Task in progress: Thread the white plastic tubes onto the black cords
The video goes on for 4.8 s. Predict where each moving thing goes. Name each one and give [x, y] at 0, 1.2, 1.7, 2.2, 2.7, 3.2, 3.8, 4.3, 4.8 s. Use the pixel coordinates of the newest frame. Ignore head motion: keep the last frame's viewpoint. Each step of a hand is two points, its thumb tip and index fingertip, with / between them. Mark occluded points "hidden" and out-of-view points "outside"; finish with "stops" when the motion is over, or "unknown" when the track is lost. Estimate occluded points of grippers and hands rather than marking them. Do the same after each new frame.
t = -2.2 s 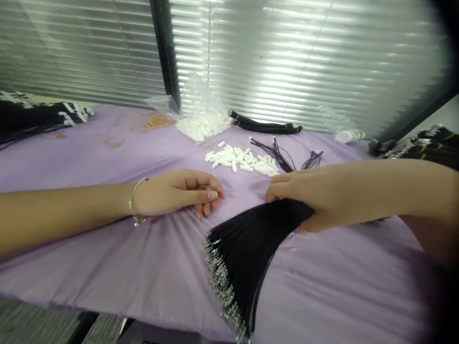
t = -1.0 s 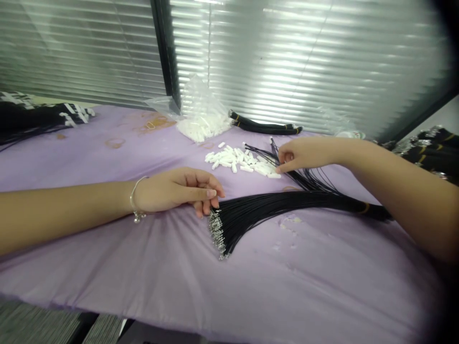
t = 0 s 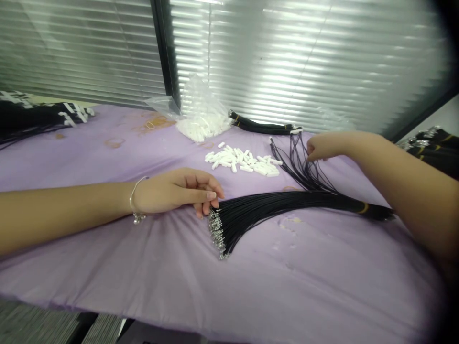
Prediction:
small white plastic tube: hidden hidden [265, 170] [247, 196] [231, 193] [224, 192] [214, 192] [213, 189] [213, 193]
left hand: [218, 196]/[224, 201] [217, 198]/[224, 203] [218, 198]/[224, 203] [219, 197]/[224, 202] [218, 198]/[224, 201] [220, 197]/[216, 193] [214, 189]/[225, 184] [214, 186]/[222, 182] [210, 193]/[221, 184]

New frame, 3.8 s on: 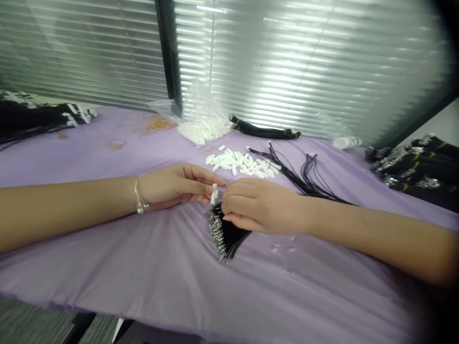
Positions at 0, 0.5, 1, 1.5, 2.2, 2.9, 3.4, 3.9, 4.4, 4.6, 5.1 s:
left hand: [215, 191]/[225, 186] [214, 188]/[222, 185] [211, 195]/[222, 187] [215, 200]/[222, 191] [214, 197]/[221, 190] [217, 200]/[221, 194] stops
right hand: [228, 218]/[223, 215] [234, 218]/[236, 219] [230, 203]/[235, 206] [227, 204]/[229, 207] [230, 204]/[232, 207] [233, 207]/[235, 208] stops

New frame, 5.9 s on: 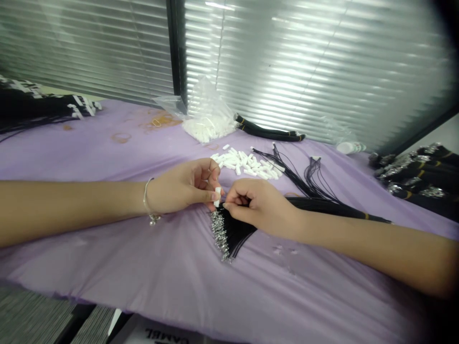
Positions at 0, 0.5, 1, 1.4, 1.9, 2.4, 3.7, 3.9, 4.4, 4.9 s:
single black cord with metal tip: [222, 204] [226, 199] [231, 193] [229, 200] [227, 201] [224, 190] [229, 187] [231, 186] [230, 187] [229, 190]
left hand: [223, 198]/[216, 183] [221, 190]/[219, 179] [221, 196]/[222, 186] [220, 193]/[221, 184] [222, 195]/[218, 185] [222, 189]/[205, 179] [220, 190]/[209, 181] [222, 190]/[209, 182] [221, 192]/[209, 183] [222, 195]/[212, 185]
right hand: [232, 208]/[234, 211] [236, 210]/[231, 210] [240, 200]/[241, 201] [242, 208]/[242, 209] [238, 207]/[239, 208] [233, 200]/[232, 201] [233, 190]/[237, 194] [235, 188]/[238, 193] [236, 190]/[239, 193] [236, 194]/[239, 197]

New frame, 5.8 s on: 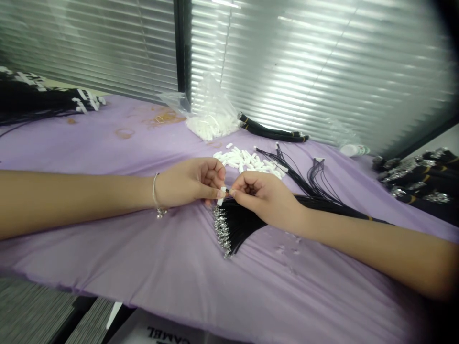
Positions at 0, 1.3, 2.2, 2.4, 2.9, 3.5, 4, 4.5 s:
small white plastic tube: [222, 195] [227, 200] [223, 177] [223, 176] [224, 179] stops
single black cord with metal tip: [228, 191] hidden [232, 174] [233, 172] [233, 175] stops
left hand: [229, 195]/[224, 182] [223, 212]/[236, 204] [227, 180]/[227, 180] [227, 181]/[226, 179] [228, 183]/[226, 181] [227, 185]/[227, 186] stops
right hand: [236, 195]/[236, 199] [239, 192]/[238, 186] [235, 199]/[233, 199] [237, 199]/[234, 198] [240, 201]/[241, 205] [236, 195]/[238, 201] [237, 191]/[240, 197] [240, 196]/[242, 199]

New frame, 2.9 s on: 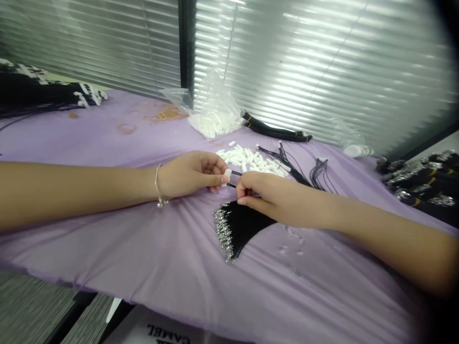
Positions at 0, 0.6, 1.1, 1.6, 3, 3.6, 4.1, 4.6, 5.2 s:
single black cord with metal tip: hidden [232, 190] [234, 186] [234, 189] [232, 188] [230, 188] [227, 188] [230, 186] [245, 185]
right hand: [243, 199]/[244, 204] [239, 193]/[241, 199] [240, 189]/[243, 195] [243, 194]/[245, 197] [239, 192]/[239, 197] [237, 191]/[238, 196] [231, 188]/[233, 194] [235, 188]/[239, 182] [239, 186]/[239, 183]

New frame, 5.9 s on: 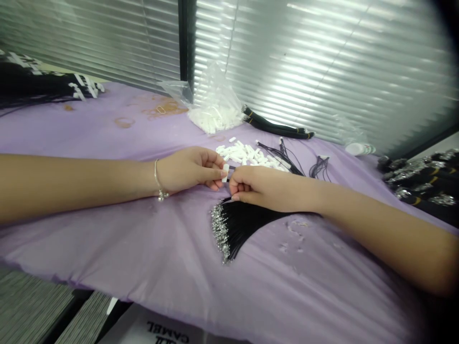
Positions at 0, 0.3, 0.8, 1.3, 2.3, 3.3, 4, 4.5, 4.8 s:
single black cord with metal tip: [229, 181] [231, 180] [229, 180] [230, 181] [242, 187] [242, 188] [241, 190] [241, 191] [236, 190]
single black cord with metal tip: hidden [231, 197] [228, 198] [231, 187] [237, 171] [238, 173] [239, 175] stops
right hand: [239, 197]/[237, 200] [240, 195]/[240, 199] [235, 194]/[238, 198] [240, 188]/[239, 192] [243, 175]/[249, 178] [244, 177]/[252, 182] [245, 177]/[252, 181] [246, 181]/[251, 183] [244, 185]/[248, 188]

